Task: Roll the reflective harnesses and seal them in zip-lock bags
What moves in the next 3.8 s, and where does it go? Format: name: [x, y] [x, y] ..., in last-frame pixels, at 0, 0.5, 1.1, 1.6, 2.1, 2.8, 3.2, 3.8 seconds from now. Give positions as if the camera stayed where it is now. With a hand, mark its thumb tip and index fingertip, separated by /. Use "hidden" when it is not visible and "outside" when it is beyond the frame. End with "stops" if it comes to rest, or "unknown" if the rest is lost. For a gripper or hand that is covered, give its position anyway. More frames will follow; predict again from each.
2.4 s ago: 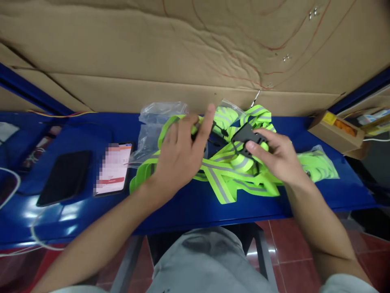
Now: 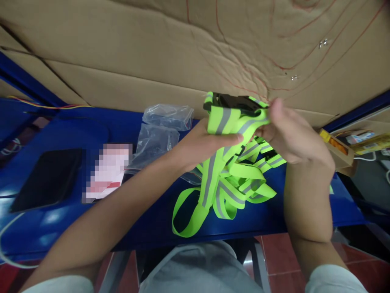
neon green reflective harness: [224, 155] [235, 157] [246, 143] [237, 155] [231, 138] [225, 130] [231, 121] [200, 94]
left hand: [250, 137]/[249, 127] [270, 145]/[279, 142] [257, 140]/[254, 85] [263, 138]/[267, 147] [255, 126]/[249, 127] [242, 120]/[248, 130] [223, 106]/[254, 128] [211, 75]/[217, 88]
right hand: [265, 105]/[244, 124] [270, 106]/[263, 93] [291, 93]/[289, 103] [275, 110]/[272, 88] [251, 124]/[243, 87] [242, 122]/[233, 102] [250, 109]/[247, 78] [236, 115]/[225, 123]

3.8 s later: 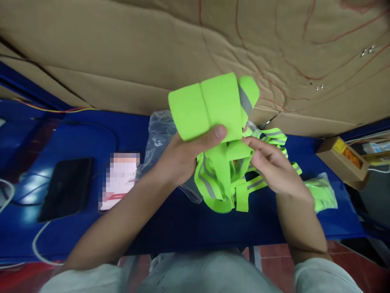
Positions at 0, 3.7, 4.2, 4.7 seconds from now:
neon green reflective harness: [213, 126] [127, 129] [145, 138] [252, 162]
right hand: [251, 151]/[237, 150] [226, 153]/[223, 156] [246, 134]/[244, 135] [288, 177]/[251, 131]

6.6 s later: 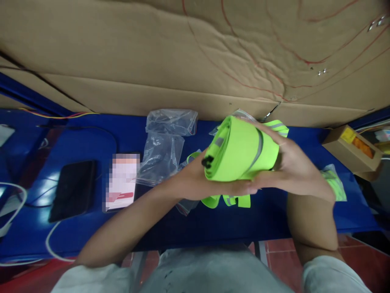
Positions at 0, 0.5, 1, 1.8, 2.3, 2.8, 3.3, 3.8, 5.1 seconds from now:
neon green reflective harness: [239, 151] [237, 147] [242, 145] [211, 131] [254, 172] [274, 204] [237, 197] [245, 189] [244, 184]
clear zip-lock bag: [161, 158] [161, 158] [161, 158] [161, 158] [161, 158] [161, 158] [209, 160] [224, 145] [221, 165]
left hand: [257, 181]/[254, 161] [255, 175]/[257, 165] [245, 169]/[247, 148] [222, 133]/[229, 133] [263, 199]/[266, 155] [142, 180]/[149, 181] [210, 191]/[216, 191] [218, 193]/[223, 187] [216, 193]/[218, 194]
right hand: [256, 181]/[246, 114] [244, 165]/[244, 132] [253, 169]/[258, 104] [227, 162]/[210, 142] [256, 196]/[252, 140] [284, 200]/[274, 182] [228, 200]/[231, 173] [238, 185]/[245, 165] [246, 176]/[242, 159]

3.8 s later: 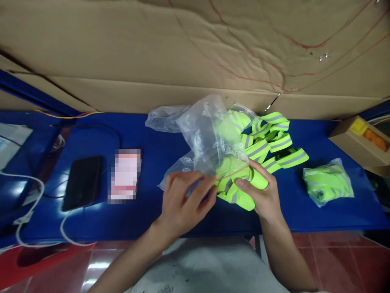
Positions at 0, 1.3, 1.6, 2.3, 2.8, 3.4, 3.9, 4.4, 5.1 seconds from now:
neon green reflective harness: [239, 182] [239, 178] [239, 174] [228, 175] [223, 175] [219, 183] [195, 176] [203, 177] [206, 171]
clear zip-lock bag: [210, 137] [210, 159] [200, 138] [177, 137] [190, 153] [178, 162] [155, 157] [200, 173] [204, 173]
left hand: [212, 187]/[215, 180] [210, 186]/[211, 188] [219, 191]/[224, 194] [212, 173]/[202, 152] [213, 181]/[208, 162] [195, 189]/[199, 163] [177, 196]/[194, 169] [223, 192]/[225, 174] [211, 173]/[230, 173]
right hand: [232, 179]/[239, 159] [241, 170]/[238, 153] [238, 168]/[242, 153] [229, 177]/[236, 162] [227, 172]/[233, 165] [228, 180]/[229, 165] [210, 194]/[212, 163] [225, 173]/[234, 183] [212, 181]/[213, 175]

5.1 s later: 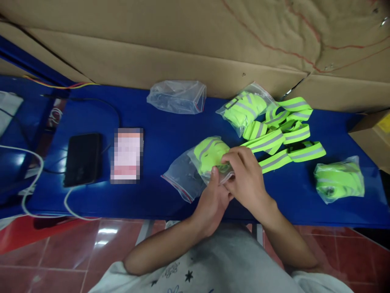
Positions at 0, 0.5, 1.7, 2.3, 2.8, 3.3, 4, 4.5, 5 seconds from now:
neon green reflective harness: [213, 159] [217, 173] [220, 182] [214, 183] [214, 189] [213, 194] [210, 192] [211, 185] [211, 186]
clear zip-lock bag: [212, 160] [222, 170] [227, 176] [222, 178] [223, 186] [222, 190] [219, 186] [216, 179] [216, 180]
left hand: [220, 161]/[240, 163] [225, 193]/[206, 151] [230, 166]/[233, 163] [228, 155]/[224, 164] [235, 168]/[232, 176] [233, 169]/[227, 184] [234, 168]/[235, 166] [226, 154]/[225, 157] [224, 155]/[224, 156]
right hand: [219, 169]/[222, 163] [256, 178]/[237, 146] [243, 159]/[235, 154] [235, 168]/[232, 152] [238, 179]/[234, 167] [238, 177]/[235, 168] [253, 155]/[246, 158] [230, 172]/[236, 171] [229, 168]/[232, 169]

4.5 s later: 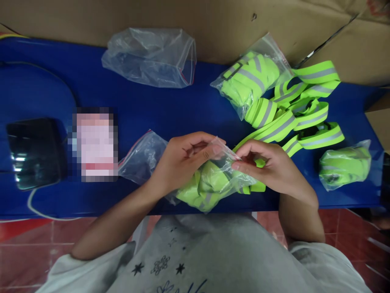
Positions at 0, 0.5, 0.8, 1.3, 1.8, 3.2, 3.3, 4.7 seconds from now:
neon green reflective harness: [206, 185] [206, 186] [206, 187] [205, 189] [205, 174] [215, 174] [215, 175] [191, 82]
clear zip-lock bag: [212, 177] [212, 178] [212, 179] [210, 180] [208, 166] [216, 168] [216, 168] [197, 63]
clear zip-lock bag: [144, 159] [144, 159] [144, 159] [144, 159] [144, 159] [144, 159] [144, 159] [180, 176]
left hand: [226, 146]/[224, 148] [223, 146]/[223, 147] [226, 151]/[224, 154] [229, 158]/[226, 158] [200, 135]/[216, 141] [217, 152]/[210, 141] [219, 154]/[212, 143] [192, 198]/[202, 189]
right hand: [230, 167]/[237, 165] [229, 163]/[232, 162] [229, 165]/[233, 165] [225, 164]/[227, 163] [235, 163]/[242, 165] [243, 155]/[248, 156] [240, 156]/[246, 157] [284, 25]/outside

